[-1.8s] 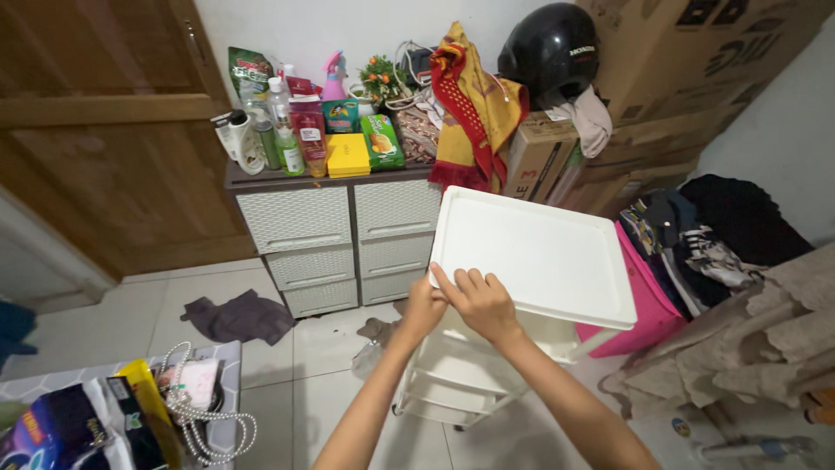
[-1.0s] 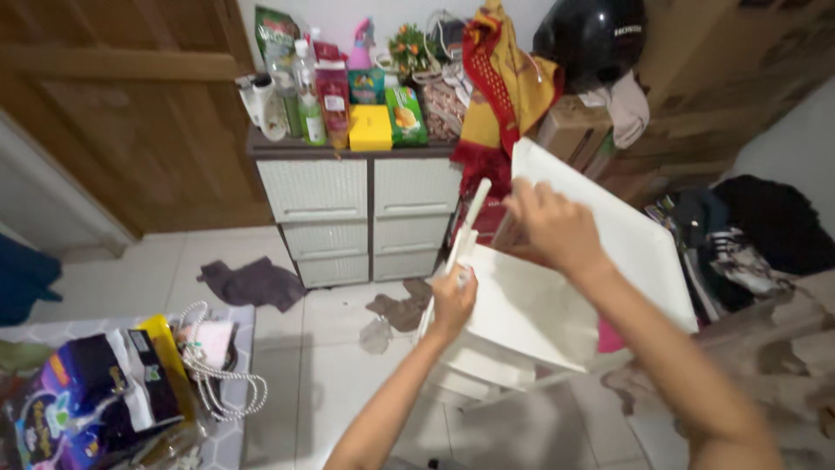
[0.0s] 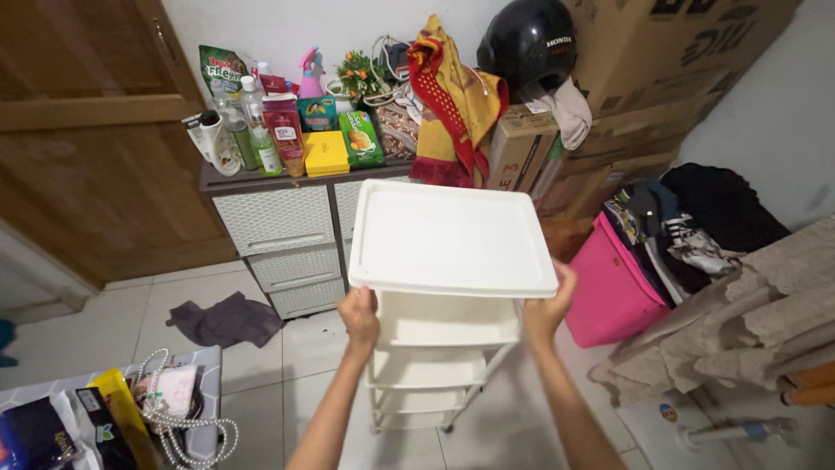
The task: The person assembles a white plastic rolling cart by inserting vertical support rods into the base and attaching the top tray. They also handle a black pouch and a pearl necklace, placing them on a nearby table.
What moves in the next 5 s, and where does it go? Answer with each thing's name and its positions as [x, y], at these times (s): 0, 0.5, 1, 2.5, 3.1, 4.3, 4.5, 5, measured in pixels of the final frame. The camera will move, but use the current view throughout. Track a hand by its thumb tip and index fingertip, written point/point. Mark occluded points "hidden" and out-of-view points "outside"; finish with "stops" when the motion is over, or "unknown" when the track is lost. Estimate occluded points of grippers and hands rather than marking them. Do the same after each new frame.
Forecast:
white plastic tray: [450, 240] [416, 249] [379, 255] [354, 275] [341, 303] [345, 274] [326, 272] [357, 271]
white tiered rolling cart: [431, 352] [397, 366] [387, 378] [387, 403] [403, 406] [366, 415] [362, 408] [336, 408]
left hand: [361, 288]/[364, 311] [306, 246]/[317, 243] [363, 288]/[301, 268] [454, 335]/[457, 324] [482, 316]/[455, 300] [407, 360]/[445, 308] [372, 362]/[362, 297] [282, 377]/[211, 402]
right hand: [539, 271]/[554, 262] [455, 337]/[476, 340] [400, 357]/[422, 343] [485, 316]/[450, 296] [476, 308]/[443, 297] [438, 329]/[432, 325] [420, 304]/[388, 311] [397, 306]/[390, 288]

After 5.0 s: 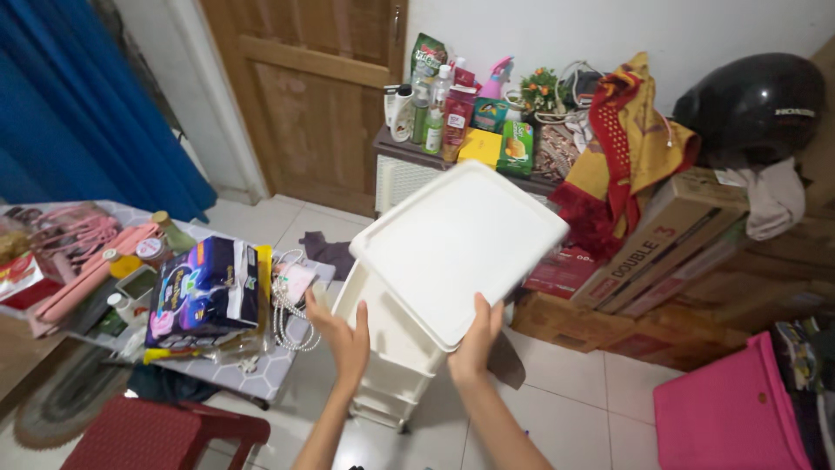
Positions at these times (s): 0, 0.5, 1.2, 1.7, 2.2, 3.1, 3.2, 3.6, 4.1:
white plastic tray: [461, 251] [501, 263] [462, 227] [460, 289] [464, 275] [518, 292] [536, 295] [587, 295] [667, 398]
white tiered rolling cart: [391, 352] [398, 341] [387, 324] [390, 323] [396, 319] [430, 325] [433, 329] [461, 338] [506, 381]
left hand: [364, 305]/[311, 295] [380, 265]/[389, 254] [371, 272]/[387, 283] [351, 243]/[371, 253] [355, 240]/[373, 242] [420, 271]/[419, 259] [433, 273]/[430, 263] [469, 287]/[489, 302] [544, 402]/[545, 395]
right hand: [480, 297]/[481, 281] [447, 295]/[464, 286] [347, 275]/[362, 268] [335, 246]/[353, 241] [344, 242]/[361, 233] [377, 261]/[381, 243] [393, 268]/[404, 247] [525, 323]/[518, 277] [560, 392]/[570, 352]

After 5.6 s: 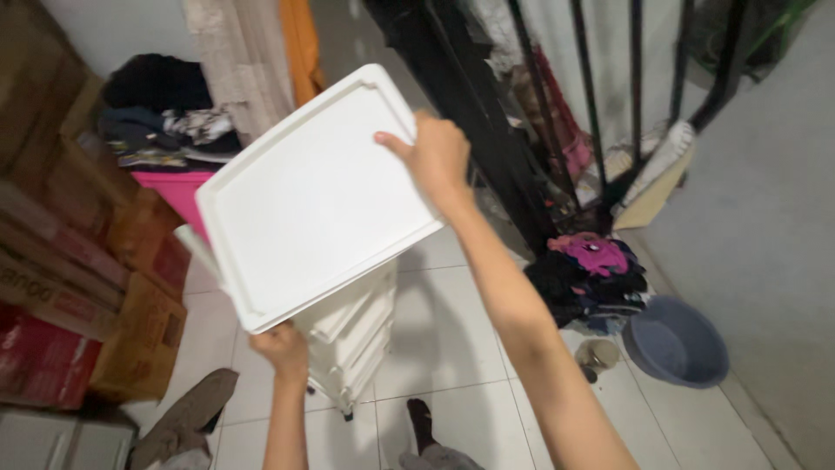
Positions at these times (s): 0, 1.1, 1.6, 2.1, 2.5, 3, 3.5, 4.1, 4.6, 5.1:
white plastic tray: [320, 198] [337, 295] [301, 282] [238, 261] [223, 248] [87, 279] outside outside [108, 78] [310, 124]
white tiered rolling cart: [342, 333] [347, 376] [335, 371] [319, 346] [305, 348] [309, 312] [309, 299] [300, 276] [300, 322] [279, 298]
left hand: [272, 313]/[284, 313] [232, 340]/[236, 345] [226, 354]/[213, 350] [214, 356]/[193, 361] [200, 339]/[200, 334] [237, 331]/[222, 316] [215, 313]/[211, 312] [194, 307]/[203, 326] [200, 308]/[185, 312] [346, 262]/[300, 226]
right hand: [376, 141]/[418, 137] [195, 393]/[200, 365] [189, 410]/[186, 388] [195, 406]/[159, 414] [242, 300]/[181, 317] [177, 292]/[161, 322] [137, 420]/[63, 399] [224, 307]/[230, 314] [242, 201]/[218, 180] [399, 205]/[407, 198]

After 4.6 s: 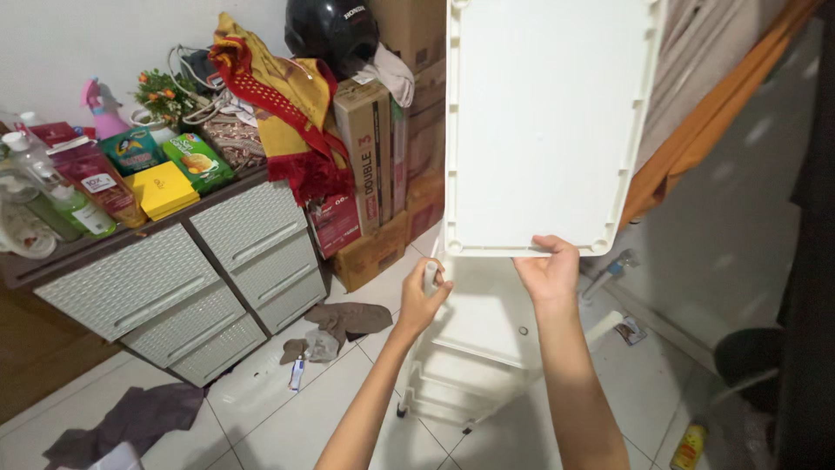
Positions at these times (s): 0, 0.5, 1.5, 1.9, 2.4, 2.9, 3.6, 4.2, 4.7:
white plastic tray: [545, 111] [644, 226] outside outside outside outside outside [669, 450] [552, 447]
white tiered rolling cart: [476, 346] [445, 299] stops
maroon cloth: hidden hidden hidden hidden outside outside outside outside [596, 444]
white support rod: [431, 277] hidden hidden hidden hidden hidden hidden [481, 268] [481, 268]
left hand: [449, 281]/[440, 274] [593, 368]/[578, 303] outside outside outside outside outside outside outside/[519, 469]
right hand: [541, 241]/[536, 212] [660, 356]/[675, 357] outside outside outside outside outside outside/[732, 467] [549, 443]/[533, 410]

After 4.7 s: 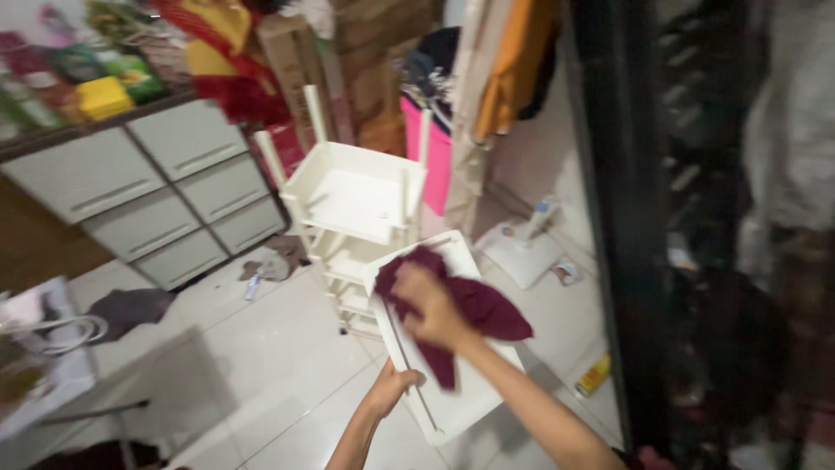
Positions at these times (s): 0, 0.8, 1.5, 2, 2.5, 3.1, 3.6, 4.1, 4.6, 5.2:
white plastic tray: [444, 339] [219, 287] [193, 269] [106, 323] outside outside outside outside outside hidden
maroon cloth: [446, 311] [292, 274] [181, 260] [128, 277] outside outside outside outside outside outside
left hand: [416, 378]/[415, 357] [244, 332]/[244, 315] [157, 307]/[184, 297] [80, 363]/[108, 351] outside outside outside outside outside [29, 277]/outside
right hand: [413, 312]/[401, 284] [284, 303]/[261, 277] [177, 287]/[147, 274] [142, 297]/[95, 280] outside outside outside outside outside [176, 226]/[183, 211]

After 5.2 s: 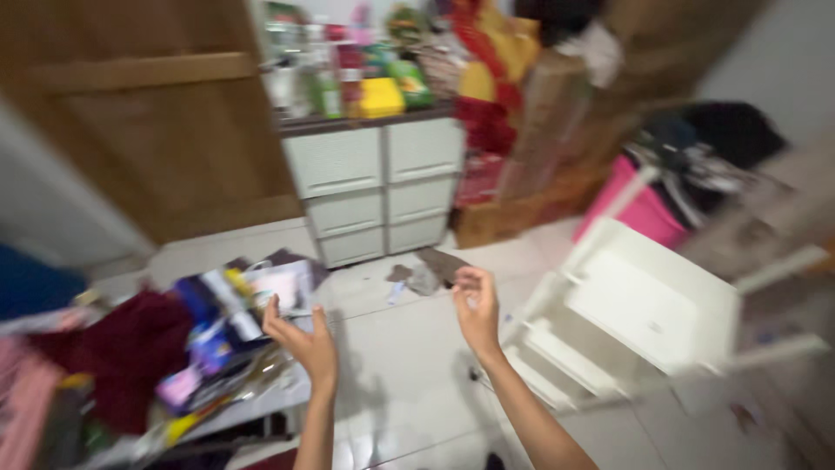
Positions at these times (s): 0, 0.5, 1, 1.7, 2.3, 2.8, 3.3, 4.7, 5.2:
white tiered rolling cart: [626, 326] [662, 322] [647, 313] [666, 292] [660, 297] [665, 290] [667, 287] [655, 292] [665, 292]
white support rod: [763, 355] [616, 248] [617, 242] [621, 234] [618, 205] [633, 213] [612, 206] [594, 224] [591, 220]
white support rod: [629, 193] [629, 193] [629, 193] [629, 193] [628, 196] [629, 199] [618, 200] [610, 206] [612, 208]
left hand: [318, 307]/[277, 296] [577, 291]/[561, 258] [570, 285]/[563, 267] [602, 283]/[597, 252] [598, 233]/[591, 234] [608, 238]/[599, 237] [595, 245]/[582, 238] [572, 264]/[563, 247] [573, 267]/[566, 252]
right hand: [457, 287]/[466, 271] [586, 238]/[580, 241] [579, 231]/[592, 254] [602, 217]/[591, 231] [620, 197]/[637, 192] [623, 200]/[632, 198] [615, 178]/[615, 195] [597, 193]/[612, 211] [614, 187]/[602, 208]

